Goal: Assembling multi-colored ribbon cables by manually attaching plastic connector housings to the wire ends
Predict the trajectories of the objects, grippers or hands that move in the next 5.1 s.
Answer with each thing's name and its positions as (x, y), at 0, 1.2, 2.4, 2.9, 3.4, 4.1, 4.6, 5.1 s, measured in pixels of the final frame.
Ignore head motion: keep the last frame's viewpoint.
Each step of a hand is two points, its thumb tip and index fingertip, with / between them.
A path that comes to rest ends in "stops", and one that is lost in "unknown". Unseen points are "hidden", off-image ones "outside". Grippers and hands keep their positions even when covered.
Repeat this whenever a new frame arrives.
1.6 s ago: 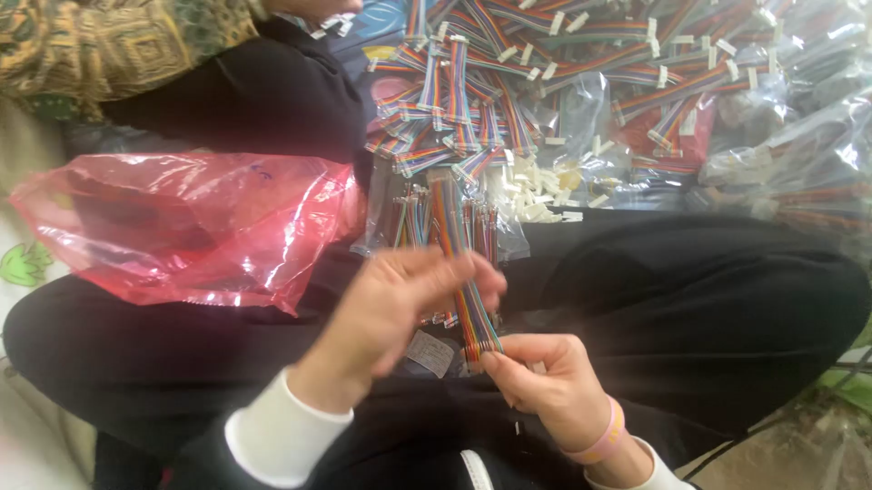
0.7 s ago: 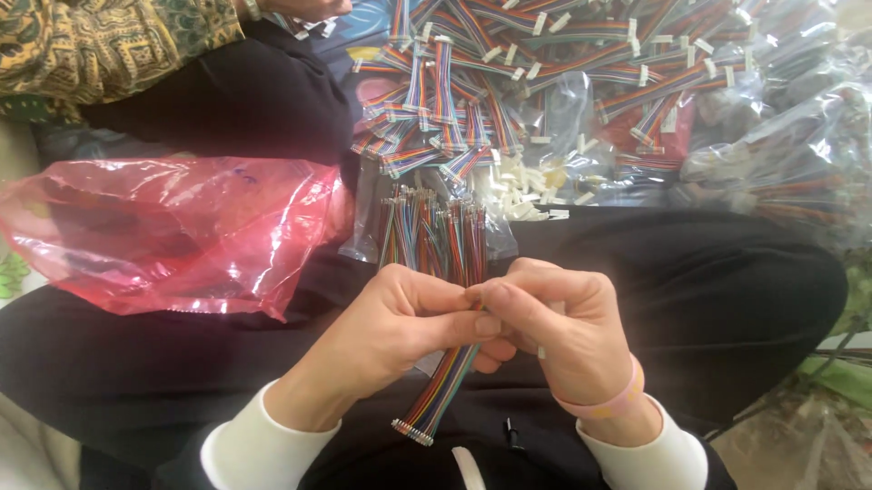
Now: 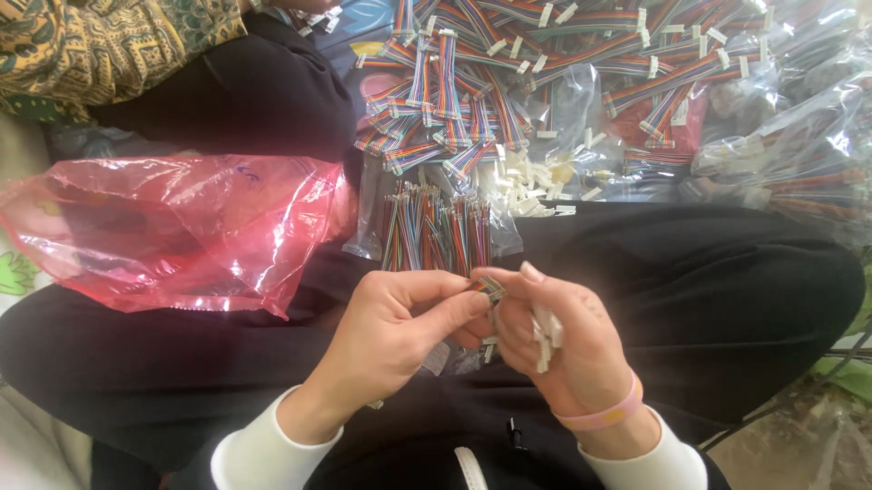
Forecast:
rainbow ribbon cable: (433, 340) hidden (416, 372) (416, 368) (413, 370) (420, 366) stops
handful of white connector housings: (544, 335) (520, 359) (541, 372) (541, 373) (531, 362) (525, 358) (517, 361) (520, 364)
left hand: (478, 306)/(493, 308) (455, 363)/(464, 370) (460, 370)/(458, 385) (462, 370)/(454, 384) (456, 372)/(449, 387) (453, 372)/(447, 389) (452, 370)/(445, 390) (447, 372)/(432, 404)
right hand: (533, 273)/(480, 279) (491, 358)/(486, 346) (500, 356)/(478, 353) (497, 358)/(476, 348) (490, 361)/(474, 351) (485, 365)/(474, 357) (474, 369)/(467, 362) (477, 373)/(471, 362)

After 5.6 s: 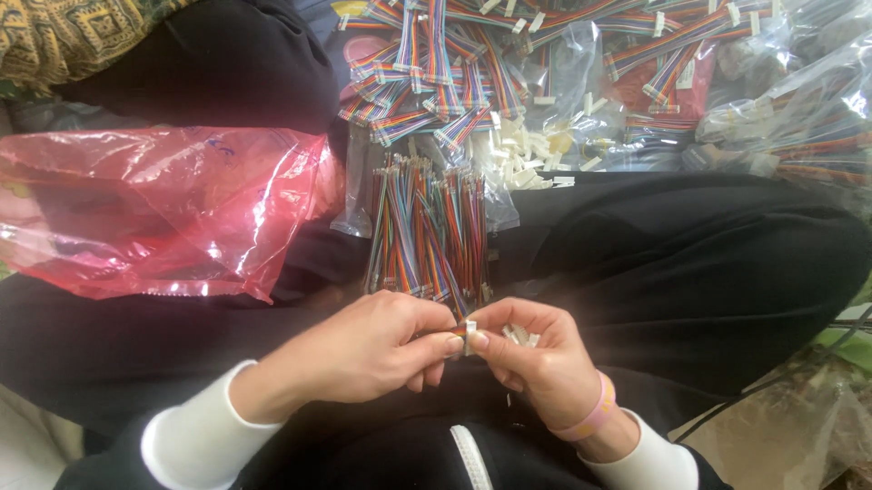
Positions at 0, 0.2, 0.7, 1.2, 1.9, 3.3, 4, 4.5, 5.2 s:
rainbow ribbon cable: (388, 348) (380, 343) (402, 331) (461, 11) stops
rainbow ribbon cable: hidden hidden hidden hidden (452, 237) (434, 246) (438, 339) (435, 345) (437, 348)
handful of white connector housings: (520, 336) (520, 334) (533, 321) (528, 332) (521, 350) hidden hidden (565, 293) (569, 288)
white plastic connector housing: (470, 336) (471, 330) (489, 315) outside stops
left hand: (451, 346)/(434, 377) (448, 339)/(420, 353) (441, 329)/(424, 328) (459, 266)/(443, 264) (463, 266)/(488, 267) (399, 176)/(424, 176) (490, 292)/(495, 309) (492, 294)/(494, 312) (492, 288)/(506, 293)
right hand: (478, 342)/(473, 334) (479, 337)/(472, 323) (493, 320)/(482, 310) (446, 314)/(473, 309) (484, 315)/(485, 338) (477, 337)/(459, 345) (508, 269)/(479, 263) (507, 272)/(492, 272) (513, 272)/(497, 256)

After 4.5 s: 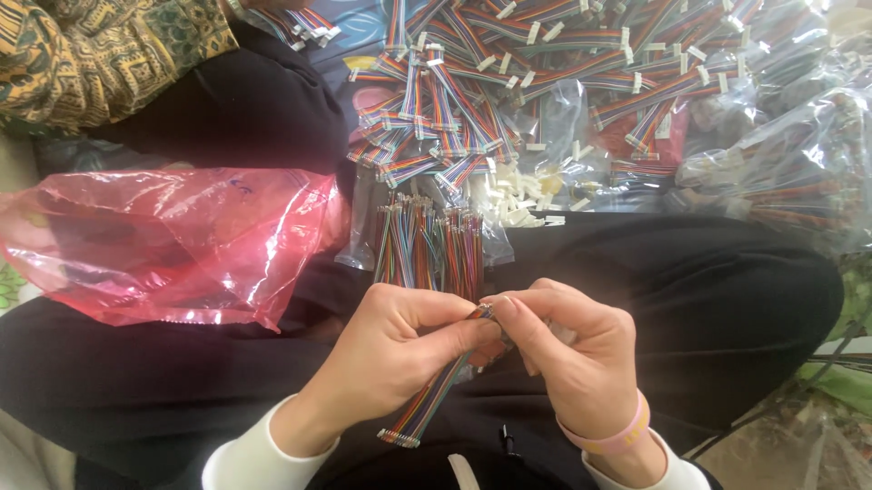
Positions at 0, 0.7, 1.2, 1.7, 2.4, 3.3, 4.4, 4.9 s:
rainbow ribbon cable: (437, 382) (439, 385) (444, 388) (437, 382) (405, 387) (409, 405) (395, 391) (389, 393)
handful of white connector housings: (556, 335) (560, 330) (554, 347) (537, 344) (520, 341) (511, 360) (543, 390) (529, 361)
left hand: (490, 336)/(492, 352) (490, 330)/(503, 334) (494, 340)/(498, 359) (488, 331)/(501, 344) (457, 353)/(466, 366) (465, 386)/(476, 395) (462, 379)/(456, 395) (453, 380)/(450, 393)
right hand: (503, 314)/(489, 314) (508, 314)/(494, 299) (513, 314)/(488, 311) (497, 304)/(479, 312) (532, 309)/(491, 289) (480, 349)/(470, 332) (503, 368)/(481, 354) (493, 367)/(478, 356)

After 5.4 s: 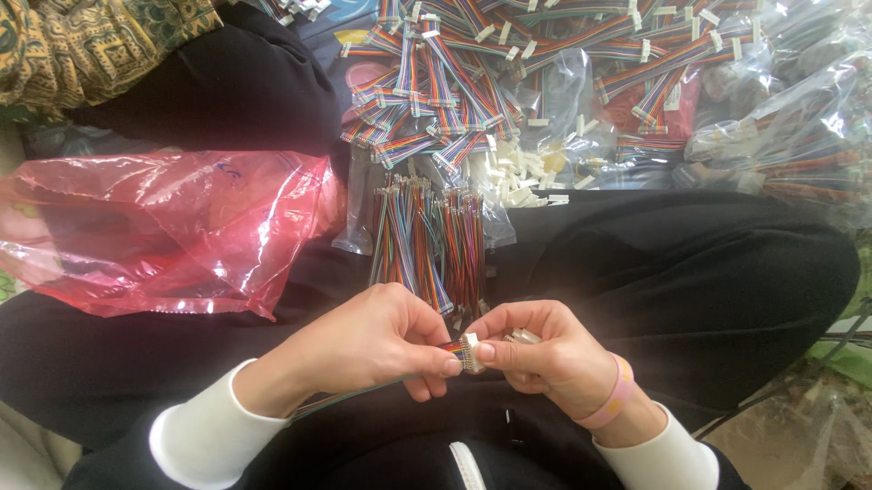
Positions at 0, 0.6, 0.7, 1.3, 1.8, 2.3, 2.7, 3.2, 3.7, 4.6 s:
rainbow ribbon cable: (377, 384) (389, 361) (391, 360) (391, 335) (396, 344) (426, 316) (439, 73) stops
rainbow ribbon cable: hidden hidden hidden hidden hidden hidden hidden (441, 269) (421, 279) (419, 279)
handful of white connector housings: (525, 340) (523, 342) (524, 344) (526, 334) (520, 336) (542, 315) (530, 329) (514, 347) (509, 361) (506, 365)
white plastic connector housing: (470, 353) (473, 344) (474, 345) (482, 326) (475, 327) (498, 299) (445, 23) stops
left hand: (449, 370)/(446, 383) (441, 355)/(442, 377) (449, 353)/(441, 381) (450, 339)/(424, 359) (457, 343)/(453, 365) (426, 330)/(424, 324) (444, 269)/(415, 284) (449, 302)/(452, 318) (431, 300)/(455, 293) (382, 206)/(407, 197)
right hand: (487, 351)/(476, 346) (478, 352)/(471, 344) (477, 354)/(470, 343) (485, 336)/(478, 326) (482, 337)/(476, 327) (507, 305)/(498, 298) (524, 261)/(513, 269) (479, 326)/(475, 338) (469, 364)/(463, 380) (462, 364)/(444, 366)

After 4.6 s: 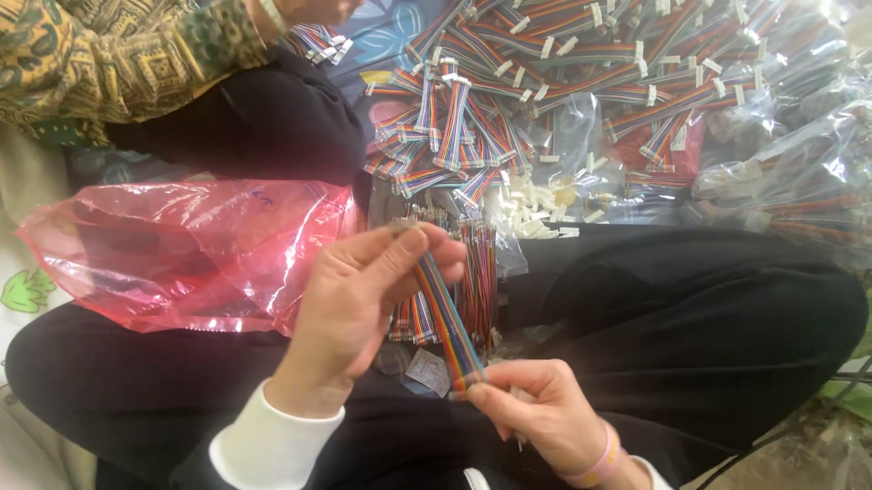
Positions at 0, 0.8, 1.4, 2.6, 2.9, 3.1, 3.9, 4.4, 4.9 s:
rainbow ribbon cable: (441, 310) (460, 402) (440, 369) (420, 427) (404, 418) (404, 416) (397, 411) stops
handful of white connector housings: (522, 397) (531, 368) (538, 344) (530, 411) (545, 415) (545, 413) (540, 387) stops
left hand: (414, 243)/(435, 235) (505, 348)/(514, 361) (476, 314)/(490, 319) (484, 422)/(488, 438) (473, 406)/(464, 423) stops
right hand: (479, 395)/(461, 396) (530, 314)/(500, 317) (536, 285)/(501, 277) (494, 399)/(474, 393) (506, 391)/(490, 384) (507, 391)/(491, 385) (503, 390)/(487, 380) stops

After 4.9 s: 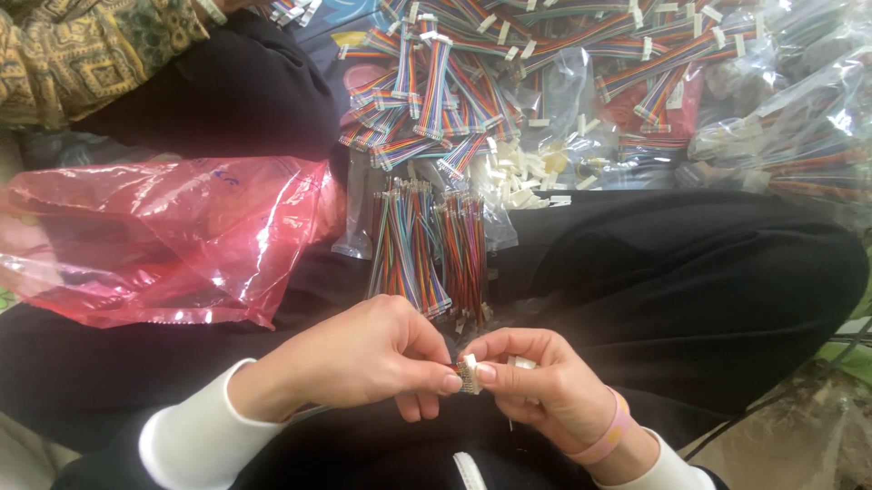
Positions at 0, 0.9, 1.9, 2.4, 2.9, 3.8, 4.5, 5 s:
rainbow ribbon cable: (379, 393) (380, 394) (382, 389) (393, 373) (396, 371) (405, 360) (392, 351) (389, 359)
handful of white connector housings: (523, 367) (520, 366) (516, 360) (523, 354) stops
white plastic connector housing: (469, 373) (465, 370) (465, 366) (471, 356) (475, 352) (483, 342) stops
left hand: (447, 387)/(441, 403) (445, 386)/(436, 405) (442, 374)/(446, 398) (442, 345)/(436, 363) (453, 357)/(448, 359) (449, 351)/(427, 358) (456, 345)/(431, 352) (456, 350)/(448, 357)
right hand: (484, 375)/(472, 363) (479, 376)/(467, 363) (478, 370)/(468, 362) (484, 362)/(473, 348) (484, 356)/(474, 344) (492, 347)/(483, 334) (493, 351)/(484, 334) (486, 353)/(479, 339)

